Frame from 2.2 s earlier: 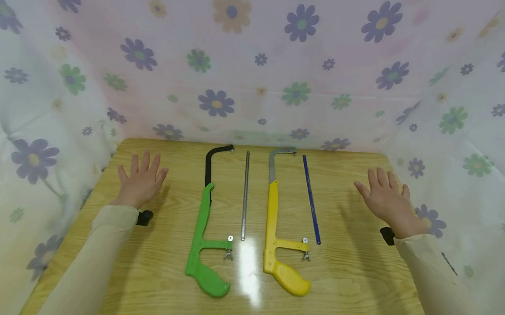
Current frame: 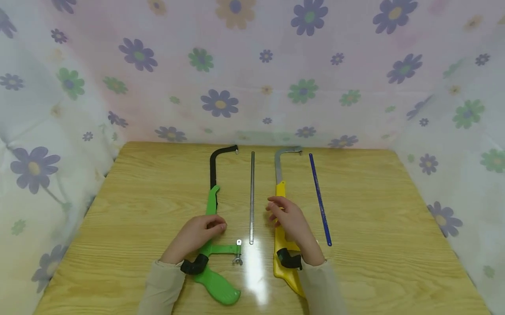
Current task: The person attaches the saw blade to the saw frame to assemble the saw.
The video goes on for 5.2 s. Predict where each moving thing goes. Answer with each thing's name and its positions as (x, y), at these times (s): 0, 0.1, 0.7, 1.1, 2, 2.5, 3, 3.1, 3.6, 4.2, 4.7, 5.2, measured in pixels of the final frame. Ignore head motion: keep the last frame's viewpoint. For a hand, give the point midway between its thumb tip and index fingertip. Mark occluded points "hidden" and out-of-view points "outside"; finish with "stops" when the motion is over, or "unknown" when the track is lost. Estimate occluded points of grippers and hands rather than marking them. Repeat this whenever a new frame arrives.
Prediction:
left hand: (232, 228) (232, 230) (233, 236) (234, 233) (230, 240) (229, 239) (230, 238) (230, 238) (228, 238) (228, 237) (232, 238) (233, 240)
right hand: (274, 203) (269, 203) (256, 218) (256, 218) (258, 210) (256, 211) (258, 220) (259, 220) (259, 219) (256, 220) (253, 219) (252, 214)

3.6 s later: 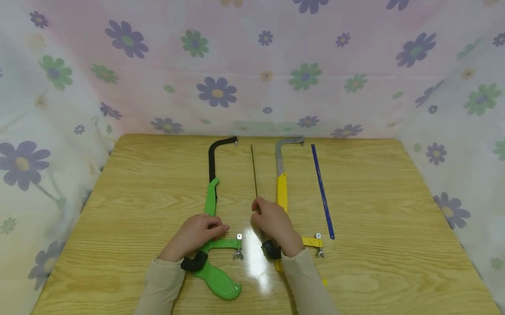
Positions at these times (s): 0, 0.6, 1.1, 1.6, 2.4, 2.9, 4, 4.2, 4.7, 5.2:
right hand: (259, 214) (256, 215) (253, 214) (253, 208) (247, 209) (245, 208) (241, 206) (241, 208) (241, 208) (247, 198)

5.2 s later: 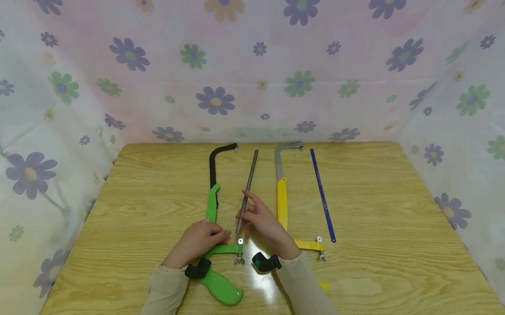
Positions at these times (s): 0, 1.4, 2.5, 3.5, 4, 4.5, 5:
grey metal saw blade: (247, 192) (244, 188) (238, 190) stops
right hand: (246, 202) (244, 204) (241, 211) (240, 212) (241, 213) (240, 217) (240, 218)

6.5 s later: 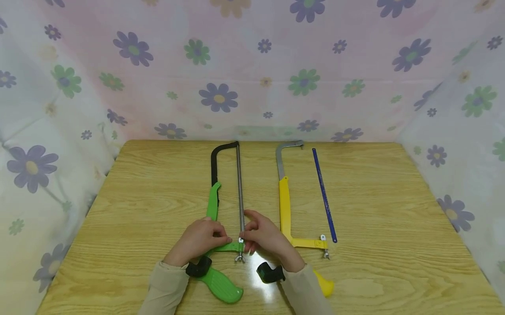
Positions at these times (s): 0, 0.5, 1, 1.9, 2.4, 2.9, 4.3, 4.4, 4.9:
right hand: (246, 222) (244, 222) (245, 223) (245, 221) (246, 217) (245, 218) (247, 258) (248, 262) (245, 272)

